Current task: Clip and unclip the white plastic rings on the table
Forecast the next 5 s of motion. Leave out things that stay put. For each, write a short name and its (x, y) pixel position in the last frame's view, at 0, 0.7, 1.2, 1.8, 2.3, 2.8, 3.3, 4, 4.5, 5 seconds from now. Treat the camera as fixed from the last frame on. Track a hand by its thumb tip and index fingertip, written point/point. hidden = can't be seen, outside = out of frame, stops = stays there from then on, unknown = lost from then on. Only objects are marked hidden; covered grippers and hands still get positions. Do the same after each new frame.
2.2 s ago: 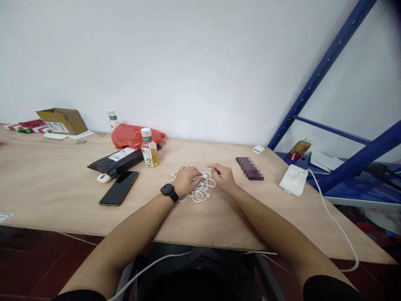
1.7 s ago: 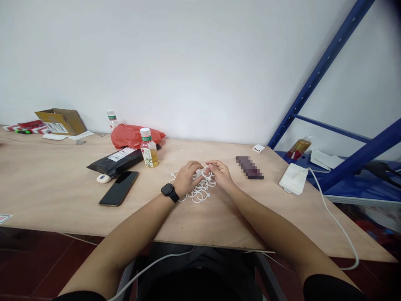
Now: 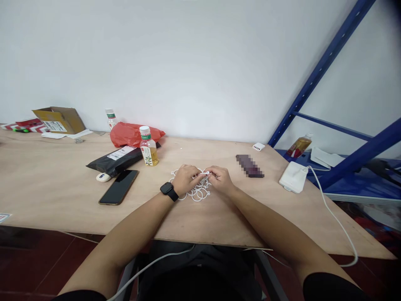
white plastic ring: (206, 174) (216, 173) (206, 171) (204, 173) (204, 173) (209, 165) hidden hidden hidden hidden
left hand: (206, 175)/(201, 178) (206, 177)/(203, 172) (204, 172)/(203, 175) (203, 172)/(200, 176) (205, 173)/(201, 177) (202, 172)/(198, 164) (202, 180)/(197, 170) stops
right hand: (208, 174)/(203, 174) (217, 162)/(215, 157) (209, 170)/(207, 165) (206, 172)/(203, 171) (209, 172)/(204, 173) (213, 166)/(207, 163) (209, 170)/(204, 169) (210, 175)/(201, 170) (209, 176)/(200, 171) (209, 173)/(204, 172)

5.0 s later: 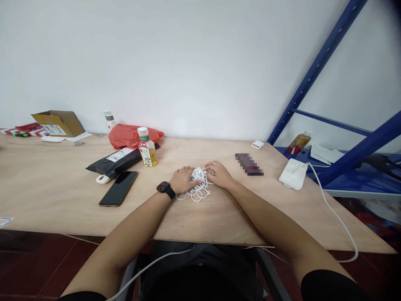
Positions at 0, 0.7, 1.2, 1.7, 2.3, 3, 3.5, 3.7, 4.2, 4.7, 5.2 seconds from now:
white plastic ring: hidden (201, 171) (201, 169) (201, 167) (217, 158) stops
white plastic ring: hidden hidden hidden hidden hidden (202, 169) (202, 169) (203, 168) (213, 157) (217, 160) (222, 163)
left hand: (201, 181)/(196, 169) (201, 171)/(201, 169) (200, 171)/(199, 171) (199, 168)/(198, 169) (202, 178)/(203, 171) (201, 172)/(201, 164) (201, 171)/(202, 165) (202, 171)/(201, 165) (200, 174)/(199, 167) (199, 175)/(198, 171) (198, 169)/(196, 171)
right hand: (208, 172)/(203, 172) (203, 171)/(200, 170) (204, 170)/(201, 170) (201, 171)/(199, 168) (215, 163)/(212, 161) (205, 169)/(203, 170) (206, 168)/(202, 168) (206, 167)/(204, 168) (217, 159)/(214, 159) (210, 169)/(204, 168) (205, 172)/(202, 173)

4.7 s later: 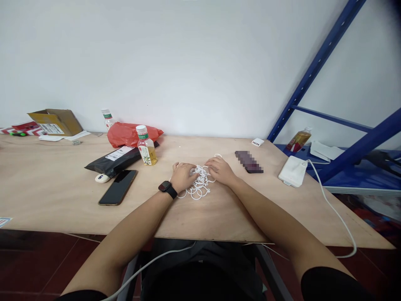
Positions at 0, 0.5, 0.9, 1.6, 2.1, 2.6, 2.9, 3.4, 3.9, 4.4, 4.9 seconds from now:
white plastic ring: hidden hidden (205, 171) (201, 173) (202, 170) (201, 168) (201, 168) (201, 169) (204, 161) (210, 160) (215, 159)
left hand: (199, 173)/(198, 169) (198, 168)/(196, 170) (205, 181)/(206, 175) (203, 177)/(202, 171) (203, 173)/(203, 168) (202, 169)/(201, 169) (202, 170)/(201, 170) (202, 170)/(200, 171) (200, 168)/(201, 166) (198, 175)/(198, 169) (195, 173)/(198, 170)
right hand: (210, 167)/(204, 166) (205, 170)/(202, 171) (209, 168)/(204, 169) (205, 174)/(202, 173) (205, 169)/(203, 169) (204, 170)/(201, 169) (204, 171)/(200, 169) (204, 168)/(200, 169) (209, 163)/(204, 162) (207, 167)/(204, 166) (200, 175)/(199, 174)

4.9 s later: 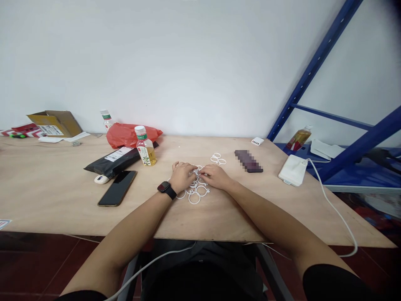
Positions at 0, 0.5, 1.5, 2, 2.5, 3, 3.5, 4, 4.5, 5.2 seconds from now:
white plastic ring: (199, 171) (199, 168) (213, 158) (209, 153) stops
white plastic ring: hidden hidden hidden hidden hidden (201, 176) (201, 170) (200, 169) (201, 167) (214, 159)
right hand: (200, 175)/(198, 174) (201, 169)/(199, 166) (215, 159)/(211, 158) (207, 173)/(200, 172) (206, 181)/(201, 181) (206, 180)/(203, 181) (203, 170)/(202, 172) (202, 170)/(200, 171) (202, 169)/(200, 169) (215, 158)/(213, 157)

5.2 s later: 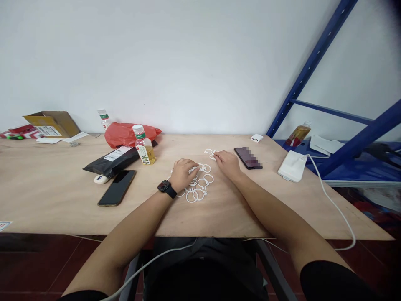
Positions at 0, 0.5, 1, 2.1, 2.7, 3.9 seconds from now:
white plastic ring: hidden (201, 167) (200, 167) (208, 156) (215, 155) (215, 155)
right hand: (215, 156)/(212, 155) (205, 170)/(201, 169) (202, 168)/(199, 167) (208, 160)/(205, 159) (207, 170)/(202, 169) (202, 167)/(199, 167)

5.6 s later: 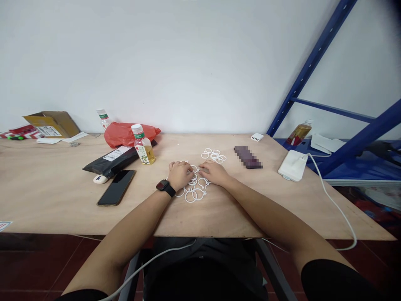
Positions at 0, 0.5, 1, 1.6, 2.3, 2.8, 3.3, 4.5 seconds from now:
white plastic ring: (195, 170) (197, 167) (198, 166) (198, 169) (209, 157) hidden hidden (208, 160)
white plastic ring: hidden hidden hidden hidden (187, 165) (189, 161) (199, 171) (201, 172)
left hand: (193, 172)/(192, 172) (197, 169)/(197, 164) (198, 166)/(199, 165) (199, 167)/(197, 168) (191, 168)/(188, 170) (192, 165)/(192, 166) (200, 171)/(202, 172) (201, 174)/(202, 170)
right hand: (200, 172)/(198, 167) (201, 167)/(198, 167) (200, 164)/(197, 163) (200, 166)/(199, 168) (213, 157)/(209, 155) (207, 161)/(205, 159) (202, 164)/(201, 164) (205, 172)/(203, 171)

